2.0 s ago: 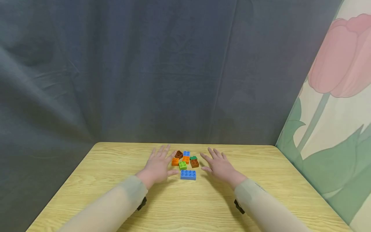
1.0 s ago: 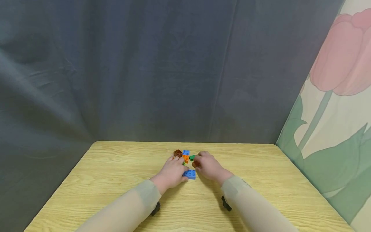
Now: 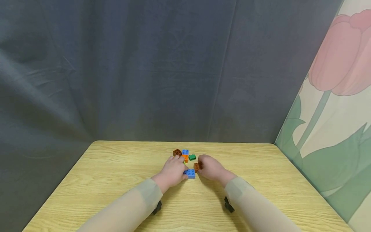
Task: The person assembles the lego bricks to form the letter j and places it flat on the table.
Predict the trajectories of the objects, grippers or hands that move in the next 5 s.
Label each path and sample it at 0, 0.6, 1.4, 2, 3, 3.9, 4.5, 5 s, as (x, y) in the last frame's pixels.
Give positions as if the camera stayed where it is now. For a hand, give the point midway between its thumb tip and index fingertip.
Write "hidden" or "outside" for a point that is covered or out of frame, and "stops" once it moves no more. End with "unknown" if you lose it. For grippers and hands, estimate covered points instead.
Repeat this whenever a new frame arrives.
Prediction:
left hand: (192, 175) (193, 175) (192, 175) (193, 175) (186, 162) (188, 166) (189, 159) (186, 169)
right hand: (203, 169) (199, 167) (198, 171) (198, 172) (193, 177) stops

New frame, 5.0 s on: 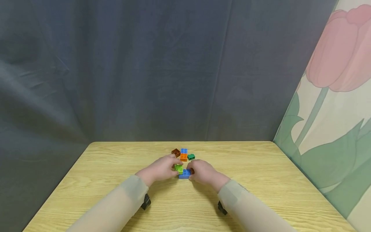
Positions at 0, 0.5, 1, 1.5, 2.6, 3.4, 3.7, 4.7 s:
orange square lego brick: (184, 157) (184, 157) (184, 157) (184, 157) (184, 157) (184, 157) (184, 155) (194, 165)
right hand: (192, 176) (192, 176) (193, 176) (193, 175) (193, 155) (190, 158) (189, 157) (198, 165)

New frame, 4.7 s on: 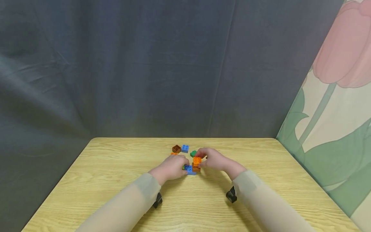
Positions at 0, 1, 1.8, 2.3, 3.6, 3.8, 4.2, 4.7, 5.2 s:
small blue square lego brick: (185, 148) (185, 148) (185, 148) (185, 148) (185, 148) (185, 148) (186, 148) (189, 148) (192, 144)
right hand: (201, 162) (201, 165) (201, 165) (200, 166) (197, 156) (197, 152) (189, 149) (191, 149) (193, 144)

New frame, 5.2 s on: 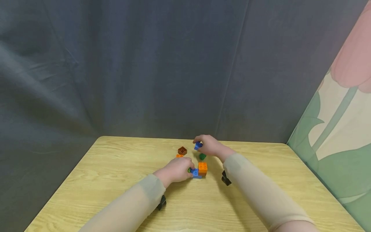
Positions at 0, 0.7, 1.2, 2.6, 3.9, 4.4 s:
small blue square lego brick: (198, 146) (202, 159) (202, 163) stops
right hand: (199, 147) (203, 160) (204, 164) (204, 165) (200, 165) (196, 151)

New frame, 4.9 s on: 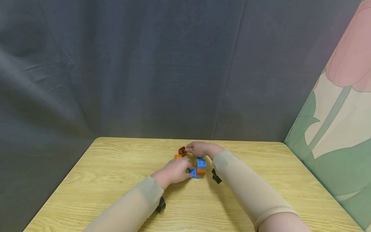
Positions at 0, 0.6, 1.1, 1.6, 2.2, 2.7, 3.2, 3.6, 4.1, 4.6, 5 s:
brown square lego brick: (182, 151) (186, 150) (193, 155) (194, 146) (208, 155) (209, 158) (207, 157) (202, 160) stops
right hand: (189, 151) (192, 151) (198, 158) (194, 150) (210, 158) (210, 161) (208, 161) (203, 163) stops

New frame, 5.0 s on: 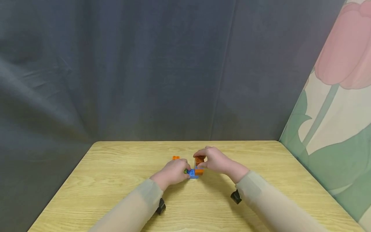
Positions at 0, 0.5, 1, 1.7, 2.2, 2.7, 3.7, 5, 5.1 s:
orange square lego brick: (176, 158) (176, 158) (176, 158) (176, 160) (178, 161) (188, 151) (201, 156) stops
left hand: (195, 175) (195, 174) (196, 172) (181, 158) (183, 161) (195, 149) (208, 157) stops

